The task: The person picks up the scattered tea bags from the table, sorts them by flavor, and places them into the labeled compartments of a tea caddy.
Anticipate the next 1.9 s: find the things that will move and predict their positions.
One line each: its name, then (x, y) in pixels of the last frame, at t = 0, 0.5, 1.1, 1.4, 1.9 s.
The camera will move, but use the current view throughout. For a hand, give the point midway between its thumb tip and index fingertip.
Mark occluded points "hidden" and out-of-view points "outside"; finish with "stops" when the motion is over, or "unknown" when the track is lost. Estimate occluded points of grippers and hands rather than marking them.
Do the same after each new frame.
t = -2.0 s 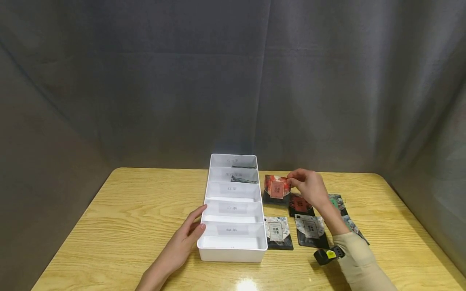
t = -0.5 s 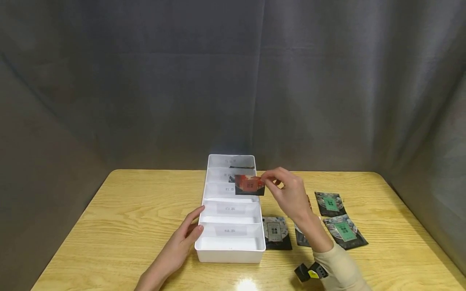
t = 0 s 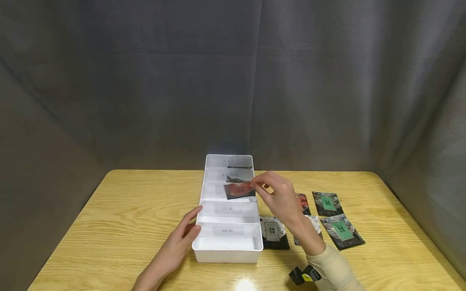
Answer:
red tea bag: (240, 191) (233, 198) (235, 200) stops
right hand: (252, 183) (245, 192) (247, 200) (250, 196) (269, 183)

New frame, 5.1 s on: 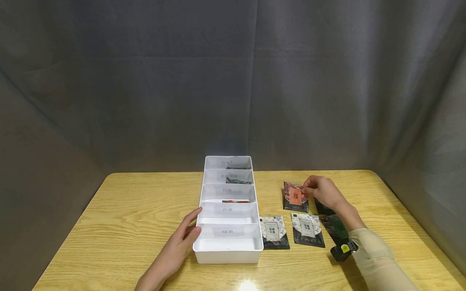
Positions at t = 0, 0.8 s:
red tea bag: (296, 196) (288, 187)
right hand: (300, 187) (295, 177)

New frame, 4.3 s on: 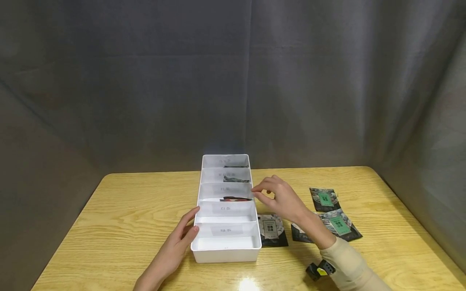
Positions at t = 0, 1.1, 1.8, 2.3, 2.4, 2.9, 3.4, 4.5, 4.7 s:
white and black tea bag: (272, 230) (272, 230) (272, 230) (272, 231) (272, 231) (271, 227) (271, 220) (271, 188) (264, 191)
right hand: (253, 190) (268, 204) (275, 212) (277, 214) (277, 215) (279, 212) (282, 203) (287, 178) (280, 179)

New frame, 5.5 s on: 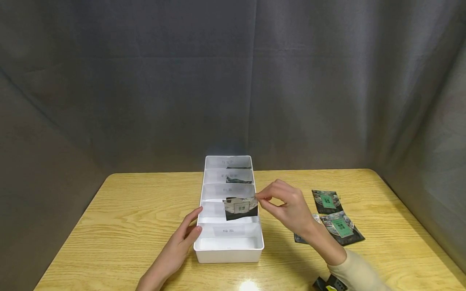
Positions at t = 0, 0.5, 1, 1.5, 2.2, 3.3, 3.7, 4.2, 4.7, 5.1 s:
white and black tea bag: (241, 208) (241, 216) (239, 221) stops
right hand: (257, 196) (255, 207) (255, 219) (254, 218) (280, 208) (304, 213) (306, 213) (307, 214) (310, 216) (310, 212)

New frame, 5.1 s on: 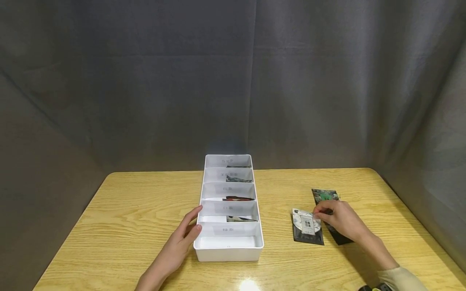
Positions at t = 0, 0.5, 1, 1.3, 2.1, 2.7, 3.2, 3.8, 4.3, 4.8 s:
white and black tea bag: (307, 226) (301, 218) (293, 209) (287, 204) (255, 196) (241, 204) (242, 214) stops
right hand: (310, 211) (308, 204) (303, 197) (298, 193) (269, 188) (255, 197) (252, 206) (254, 211) (274, 200) (294, 191)

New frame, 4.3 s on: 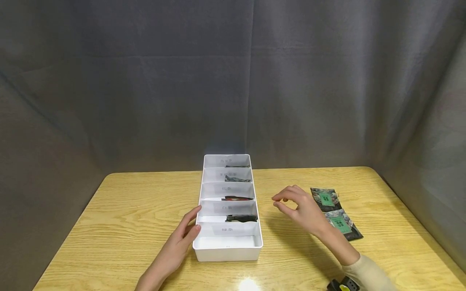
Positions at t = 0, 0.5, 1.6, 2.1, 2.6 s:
right hand: (272, 199) (292, 190) (319, 189) (324, 189) (326, 189)

